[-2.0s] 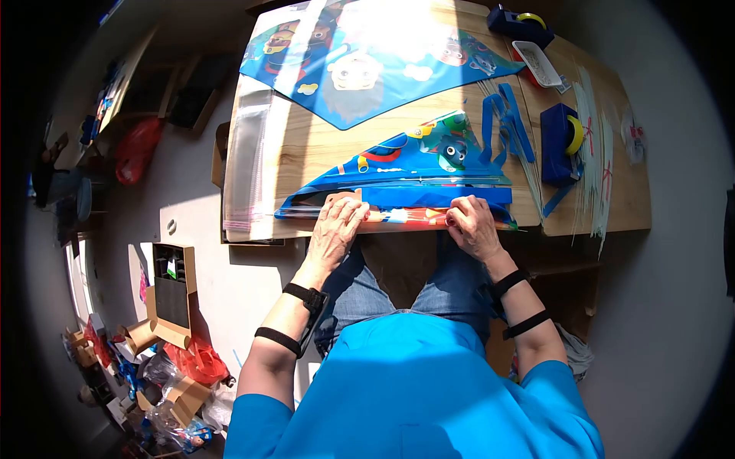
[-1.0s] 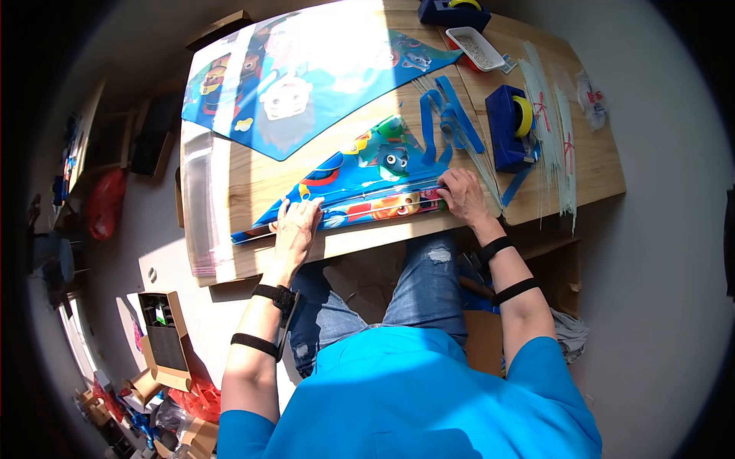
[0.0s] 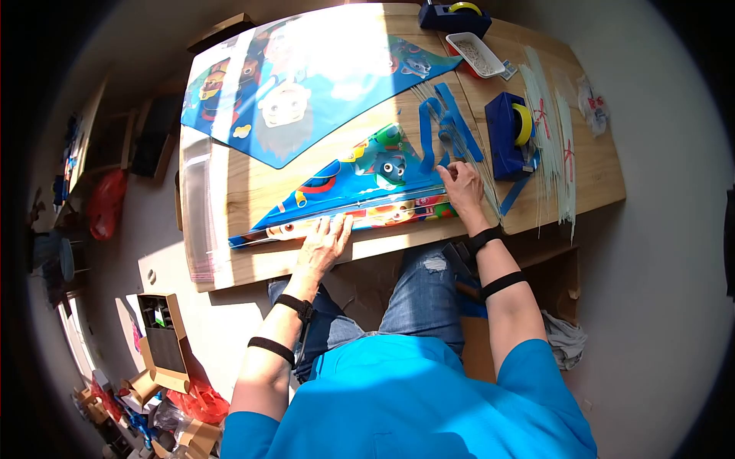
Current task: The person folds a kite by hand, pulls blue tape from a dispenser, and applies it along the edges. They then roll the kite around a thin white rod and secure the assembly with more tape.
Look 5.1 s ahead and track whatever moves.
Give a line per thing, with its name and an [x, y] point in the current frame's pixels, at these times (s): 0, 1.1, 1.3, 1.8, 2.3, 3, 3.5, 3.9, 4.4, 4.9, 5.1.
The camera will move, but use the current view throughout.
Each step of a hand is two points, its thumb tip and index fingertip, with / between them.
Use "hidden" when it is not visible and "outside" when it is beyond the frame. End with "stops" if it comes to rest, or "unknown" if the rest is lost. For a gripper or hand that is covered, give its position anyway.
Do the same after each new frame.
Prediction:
folded blue cartoon kite with ribbon tails: [359, 195] [341, 224] [340, 225] [337, 224] [336, 225] [344, 223] stops
left hand: [334, 238]/[348, 214] [314, 270]/[325, 248] [312, 269]/[325, 247] [314, 268]/[325, 246] [315, 266]/[319, 242] [308, 266]/[322, 241] [307, 268]/[322, 242] [306, 268]/[322, 242] [307, 267]/[323, 243] [309, 269]/[322, 245] [324, 269]/[327, 240]
right hand: [441, 169]/[450, 170] [402, 183]/[409, 187] [417, 191]/[424, 197] [410, 195]/[420, 201] [409, 201]/[420, 206] [409, 185]/[419, 180] [411, 199]/[425, 203] [417, 195]/[429, 198] [408, 193]/[420, 188] [422, 187]/[431, 193] [420, 186]/[428, 193]

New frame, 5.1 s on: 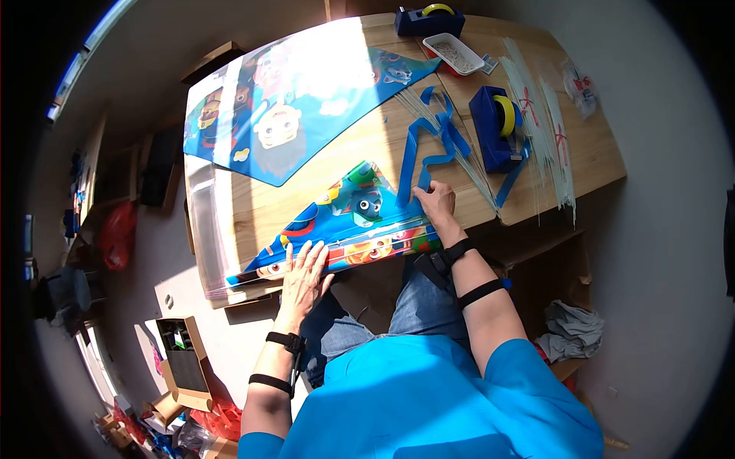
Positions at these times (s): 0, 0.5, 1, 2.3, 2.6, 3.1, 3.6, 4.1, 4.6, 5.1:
folded blue cartoon kite with ribbon tails: [342, 226] [346, 222] [355, 217] [358, 223] [354, 219] [355, 220] [351, 216] [353, 220] [351, 218] [357, 218]
left hand: [328, 276]/[327, 248] [398, 197]/[390, 176] [410, 195]/[406, 195] [392, 246]/[399, 217] [384, 238]/[396, 216] [380, 238]/[398, 216] [397, 228]/[388, 194] [387, 217]/[377, 196] [378, 206]/[380, 201] [394, 202]/[395, 200]
right hand: [413, 189]/[422, 194] [416, 183]/[423, 195] [419, 179]/[419, 198] [433, 179]/[431, 173] [426, 167]/[423, 179] [411, 169]/[409, 170] [382, 171]/[383, 159] [340, 203]/[356, 191] [416, 186]/[421, 182] [429, 183]/[430, 180]

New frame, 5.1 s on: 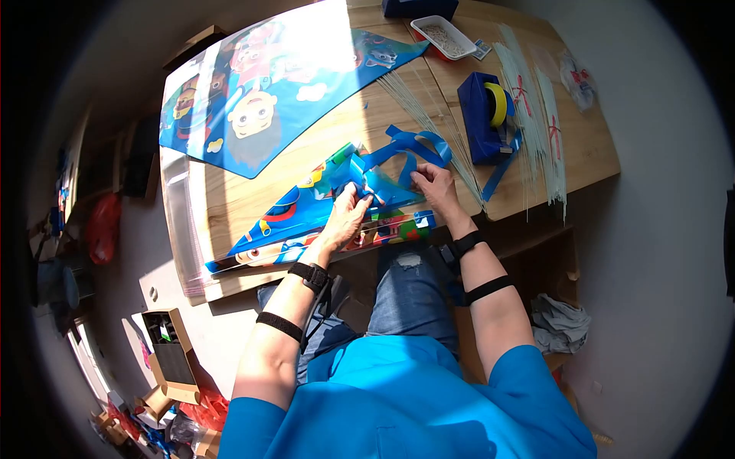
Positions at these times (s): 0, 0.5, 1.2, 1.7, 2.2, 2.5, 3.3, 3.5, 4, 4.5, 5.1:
left hand: [372, 196]/[372, 193] [385, 190]/[387, 185] [382, 186]/[383, 184] [388, 186]/[390, 182] [375, 198]/[366, 172] [369, 235]/[364, 207] [365, 238]/[362, 208] unknown
right hand: [411, 175]/[412, 171] [423, 192]/[428, 187] [411, 200]/[420, 202] [415, 198]/[421, 200] [418, 202]/[420, 204] [419, 203]/[423, 201] [419, 184]/[430, 176] [393, 197]/[406, 175] [396, 194]/[408, 178] [408, 134]/[405, 130] [298, 195]/[298, 188]

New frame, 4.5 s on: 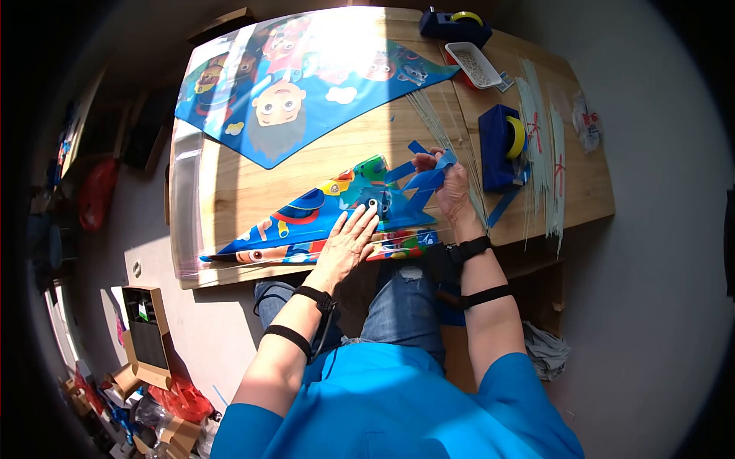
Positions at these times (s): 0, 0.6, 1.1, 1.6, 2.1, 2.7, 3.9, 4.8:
left hand: [372, 246]/[376, 218] [352, 241]/[357, 227] [347, 213]/[353, 203] [336, 216]/[349, 194] [322, 216]/[326, 187] [324, 222]/[325, 208] [316, 220]/[315, 214] [304, 224]/[305, 217]
right hand: [435, 154]/[432, 150] [322, 195]/[321, 187] [310, 198]/[302, 191] [441, 190]/[439, 182] [425, 198]/[412, 194] [424, 195]/[409, 192] [407, 197]/[409, 190] [400, 195]/[409, 190]

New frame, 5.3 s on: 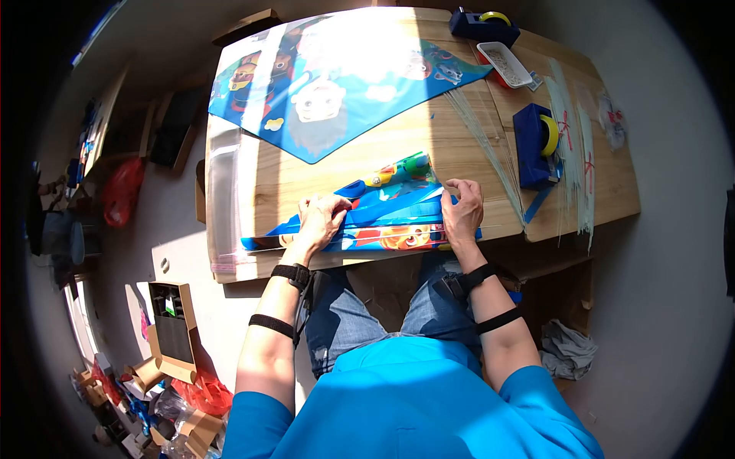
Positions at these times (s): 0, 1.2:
right hand: [444, 193]/[449, 186] [418, 218]/[417, 204]

